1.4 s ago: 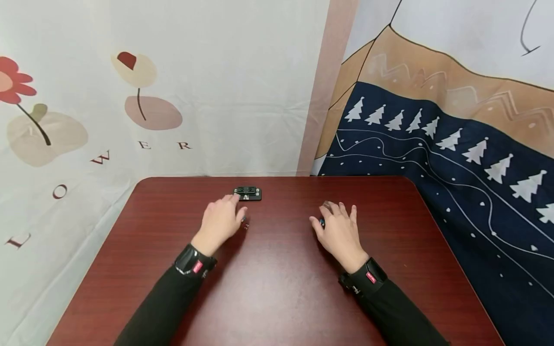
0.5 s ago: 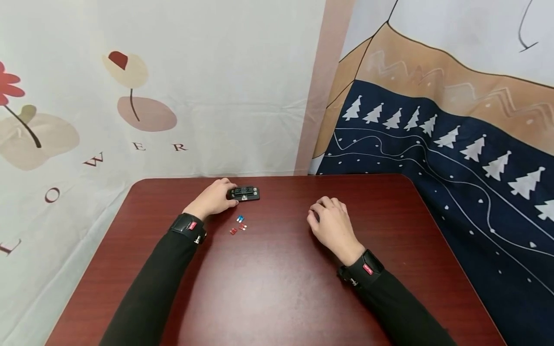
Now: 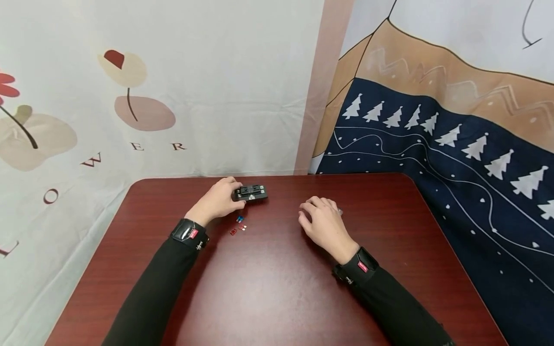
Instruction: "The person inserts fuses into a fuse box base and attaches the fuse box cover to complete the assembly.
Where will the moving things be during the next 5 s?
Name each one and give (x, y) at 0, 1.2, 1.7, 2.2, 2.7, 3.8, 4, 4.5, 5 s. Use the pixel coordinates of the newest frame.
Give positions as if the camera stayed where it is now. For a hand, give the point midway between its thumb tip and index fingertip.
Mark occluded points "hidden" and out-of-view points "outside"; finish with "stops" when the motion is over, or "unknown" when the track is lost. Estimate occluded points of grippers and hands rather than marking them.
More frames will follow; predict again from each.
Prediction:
black fuse box base: (250, 193) (281, 236) stops
blue blade fuse: (321, 221) (321, 221) (321, 221) (321, 221) (319, 222) (300, 215) (291, 222) (287, 227) (285, 228)
left hand: (244, 195) (272, 239) stops
right hand: (302, 212) (290, 239) (298, 227) (322, 214) (323, 224) (302, 218) (294, 223) (289, 229) (287, 230)

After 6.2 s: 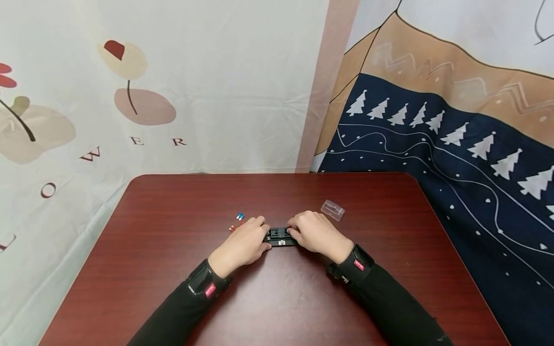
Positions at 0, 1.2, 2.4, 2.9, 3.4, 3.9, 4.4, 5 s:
red blade fuse: (232, 229) (232, 229) hidden hidden (236, 228) (250, 228) (267, 228) (290, 231)
left hand: (271, 241) (270, 240) (237, 229) (235, 234) (234, 232) (244, 224) (266, 230) (289, 235)
right hand: (289, 230) (294, 242) stops

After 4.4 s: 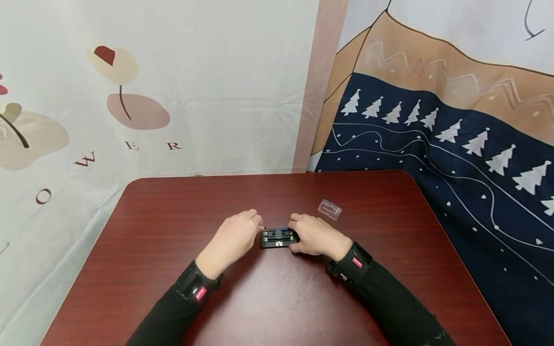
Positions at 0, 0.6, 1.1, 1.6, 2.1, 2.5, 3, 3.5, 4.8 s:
red blade fuse: (263, 228) (286, 231) hidden hidden hidden hidden hidden hidden (285, 231)
left hand: (262, 230) (284, 235) (285, 234) (285, 235) (286, 236) (286, 236) (286, 237) (285, 237) (277, 226)

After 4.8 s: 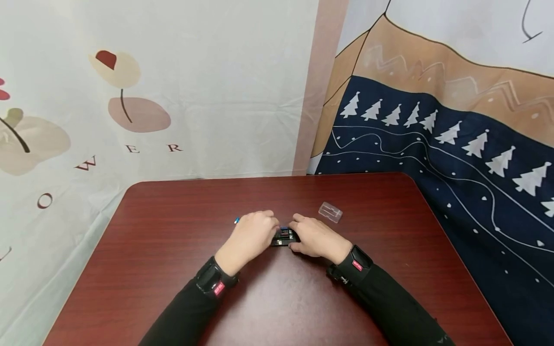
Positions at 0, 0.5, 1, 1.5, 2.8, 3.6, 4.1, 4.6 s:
blue blade fuse: (236, 221) (236, 221) (236, 221) (239, 222) (243, 216) (270, 231) stops
left hand: (277, 229) (241, 206) (239, 215) (239, 217) (239, 216) (269, 233) stops

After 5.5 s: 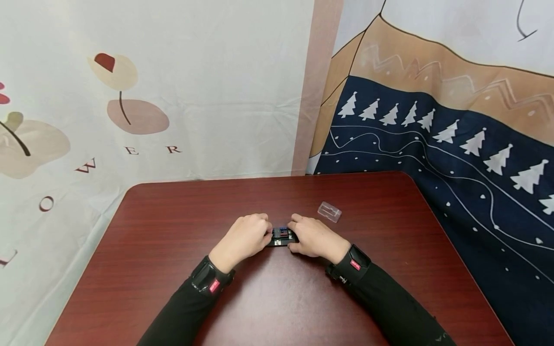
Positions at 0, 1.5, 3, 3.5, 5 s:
red blade fuse: hidden (241, 229) (241, 227) (251, 219) (272, 228)
left hand: (269, 237) (236, 228) (239, 228) (249, 221) (272, 228)

